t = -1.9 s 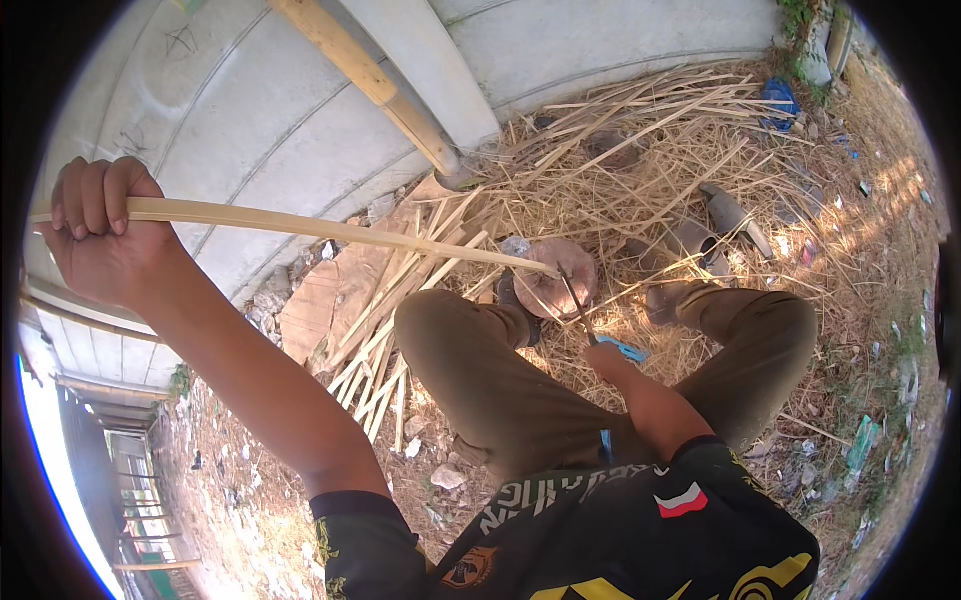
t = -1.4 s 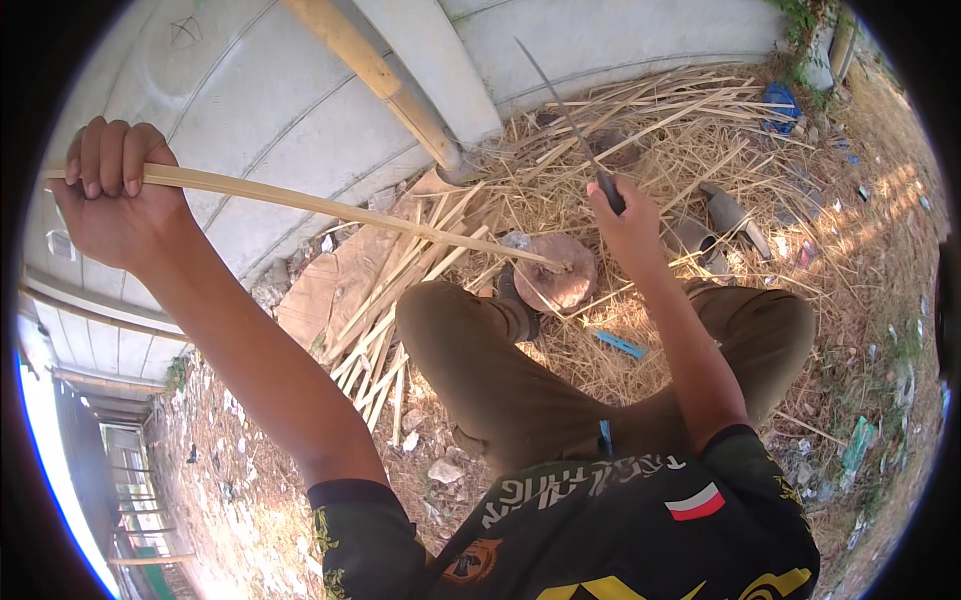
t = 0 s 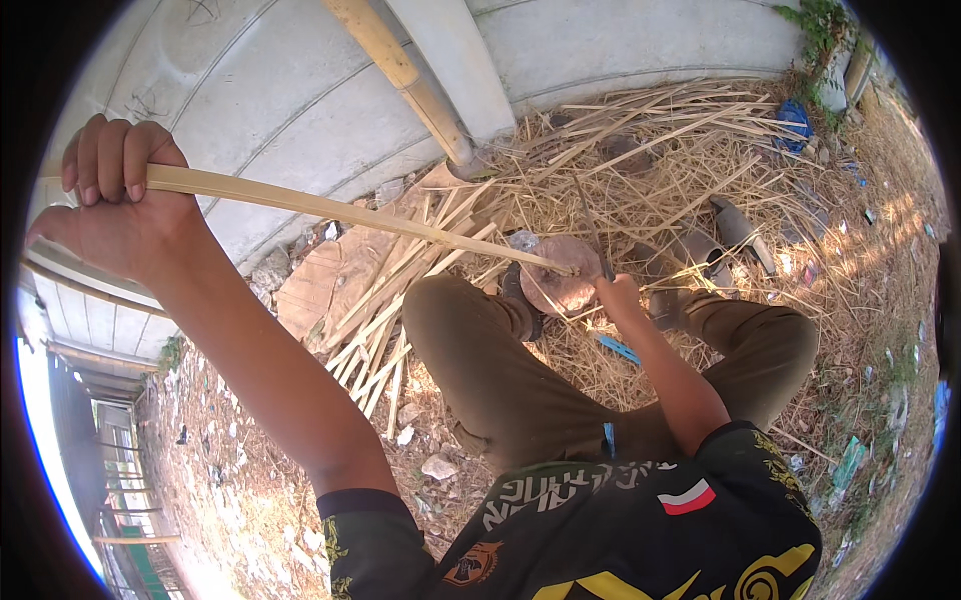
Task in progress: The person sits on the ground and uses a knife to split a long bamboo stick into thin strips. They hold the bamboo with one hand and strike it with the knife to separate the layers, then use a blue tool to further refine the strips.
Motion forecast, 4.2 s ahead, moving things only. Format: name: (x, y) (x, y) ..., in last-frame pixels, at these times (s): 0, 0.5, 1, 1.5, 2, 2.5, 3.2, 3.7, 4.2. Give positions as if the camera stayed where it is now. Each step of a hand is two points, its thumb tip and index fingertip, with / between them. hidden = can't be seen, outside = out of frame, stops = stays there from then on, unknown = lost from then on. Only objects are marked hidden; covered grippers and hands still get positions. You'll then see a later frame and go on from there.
long flat bamboo strip: (342, 211) (369, 196) (350, 205) (355, 191) (340, 189) (348, 184) (352, 185) (365, 184) (366, 192)
black machete: (593, 232) (603, 326) (719, 209) (589, 223) (591, 296) (614, 291) (621, 245) (695, 85) (609, 129)
right hand: (596, 278)/(606, 295) (586, 315)/(595, 327) (603, 233)/(610, 255) (585, 269)/(595, 281) (586, 309)/(598, 319) (600, 320)/(607, 323) (612, 268)/(618, 286) (634, 166)/(640, 197) (605, 205)/(618, 233)

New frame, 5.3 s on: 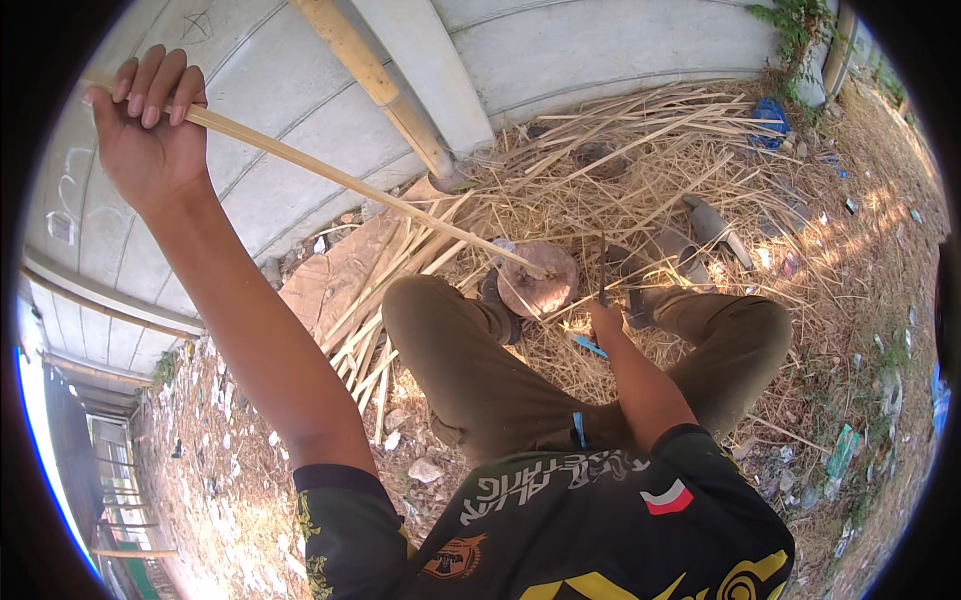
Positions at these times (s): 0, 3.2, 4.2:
black machete: (602, 270) (610, 236) (636, 102)
right hand: (591, 302)/(595, 316) (580, 269)/(586, 287) (567, 192)/(579, 215)

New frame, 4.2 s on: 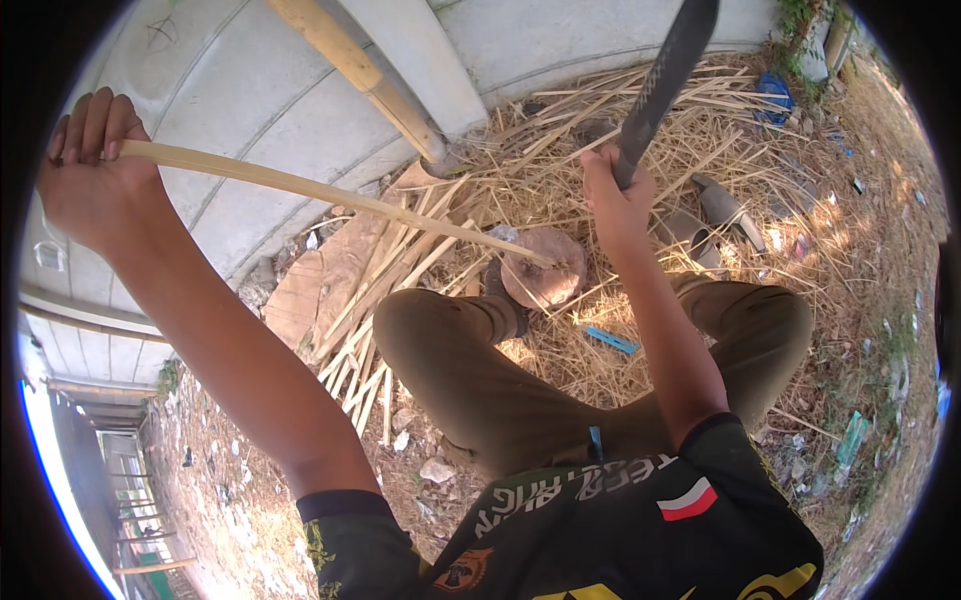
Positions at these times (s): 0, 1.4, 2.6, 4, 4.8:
long flat bamboo strip: (333, 195) (333, 331) (304, 265) (316, 334) (333, 336)
black machete: (661, 82) (583, 116) (568, 290) (569, 252) (565, 271)
right hand: (584, 182)/(598, 208) (562, 205)/(568, 222) (573, 322)/(578, 332) (564, 268)/(574, 274) (574, 306)/(583, 311)

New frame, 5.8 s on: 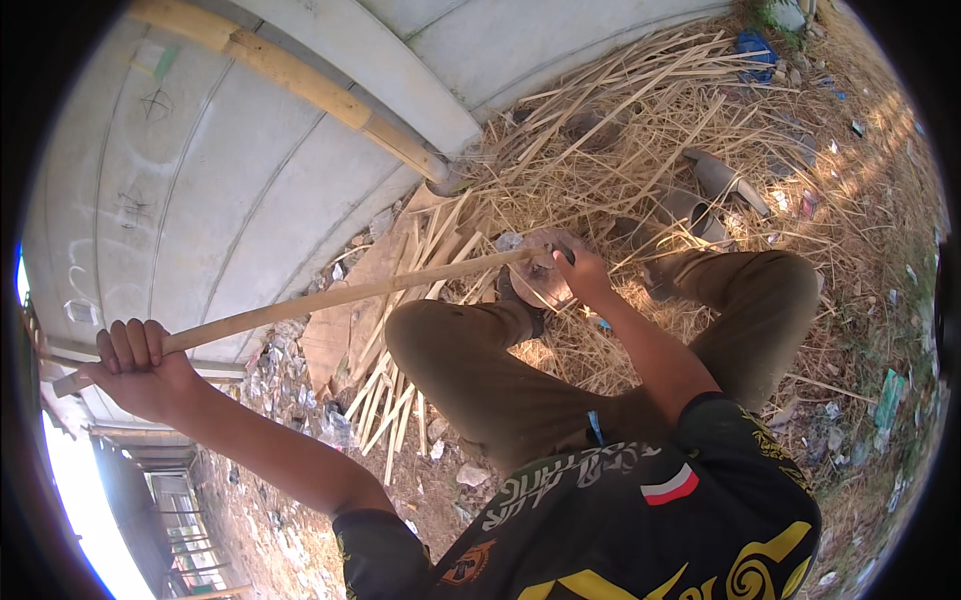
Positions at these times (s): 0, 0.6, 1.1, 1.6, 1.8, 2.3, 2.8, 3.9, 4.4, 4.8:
long flat bamboo strip: (323, 300) (323, 240) (331, 198) (334, 162) (342, 160) (333, 188) (313, 185) (347, 174) (339, 193) (337, 197)
black machete: (562, 247) (550, 228) (566, 242) (571, 273) (568, 254) (550, 254) (547, 238) (562, 267) (537, 231) (558, 270)
left hand: (83, 367)/(117, 367) (66, 244)/(101, 254) (80, 156)/(108, 173) unknown
right hand: (557, 255)/(571, 265) (551, 251)/(561, 256) (556, 248)/(566, 265) (564, 270)/(574, 283) (561, 262)/(577, 278) (554, 266)/(567, 281) (553, 262)/(562, 274) (564, 271)/(576, 282) (551, 263)/(563, 278) (562, 273)/(574, 297)

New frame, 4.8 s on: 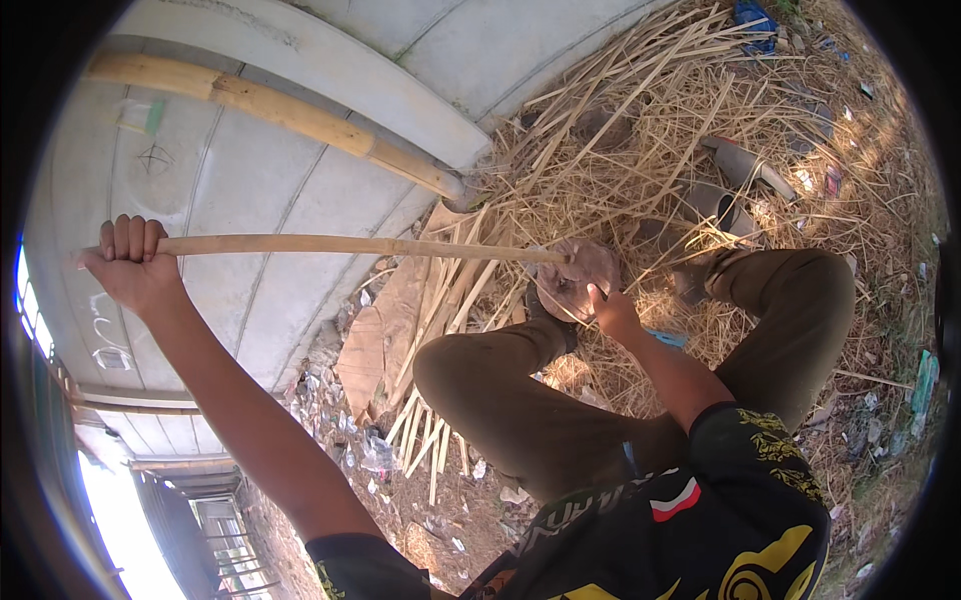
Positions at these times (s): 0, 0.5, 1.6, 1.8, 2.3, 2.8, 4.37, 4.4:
long flat bamboo strip: (345, 244) (347, 263) (344, 282) (340, 291) (357, 294) (336, 328) (431, 549) (436, 550)
black machete: (587, 280) (581, 264) (577, 271) (559, 251) (587, 262) (621, 291) stops
blue utility knife: (668, 339) (668, 339) (668, 339) (668, 339) (668, 339) (668, 339) (570, 327) (572, 326)
left hand: (83, 249)/(117, 250) (80, 281)/(116, 284) (77, 305)/(111, 313) (83, 321)/(114, 324) (93, 348)/(121, 341) (110, 395)/(138, 388) outside outside
right hand: (591, 286)/(606, 309) (586, 286)/(600, 299) (580, 293)/(594, 314) (576, 288)/(592, 312) (614, 278)/(630, 291) (656, 343)/(660, 337) (549, 324)/(570, 334) (548, 325)/(569, 335)

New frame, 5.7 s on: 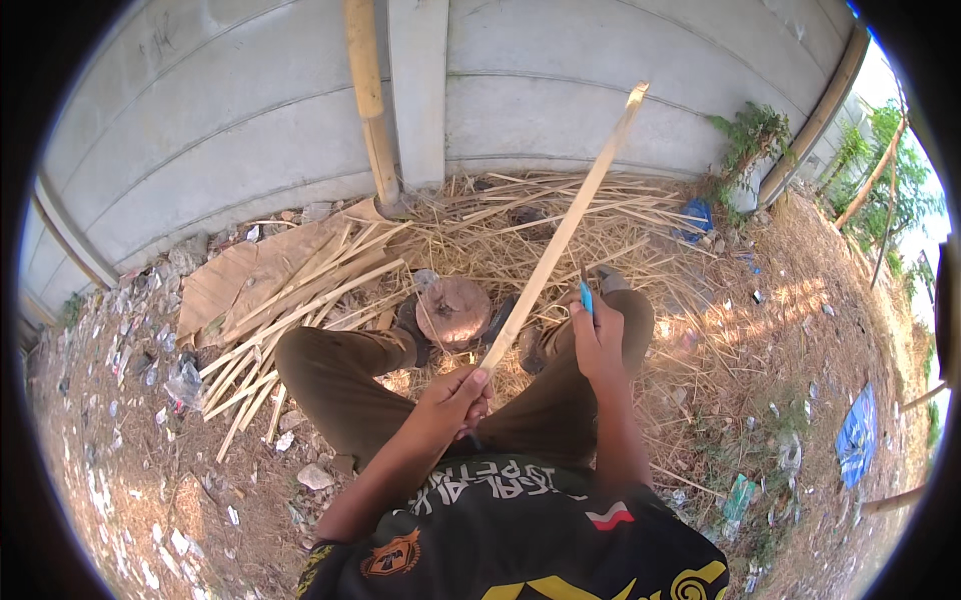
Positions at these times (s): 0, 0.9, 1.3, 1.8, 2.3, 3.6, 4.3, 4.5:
long flat bamboo strip: (562, 237) (554, 218) (562, 194) (625, 226) (617, 235) (636, 265) (557, 226) (557, 206)
blue utility knife: (586, 297) (532, 317) (541, 291) (676, 172) (643, 268) (727, 176) (536, 321) (544, 294)
left hand: (482, 371)/(488, 397) (483, 365)/(484, 390) (483, 366)/(485, 397) (505, 393)/(498, 422) (499, 388)/(499, 422) (496, 409)/(488, 440) (486, 362)/(488, 386) (484, 357)/(487, 383)
right hand: (578, 302)/(575, 306) (538, 284)/(547, 307) (558, 246)/(562, 276) (668, 168)/(669, 182) (645, 250)/(649, 262) (717, 191)/(717, 197) (547, 303)/(549, 310) (557, 272)/(558, 281)

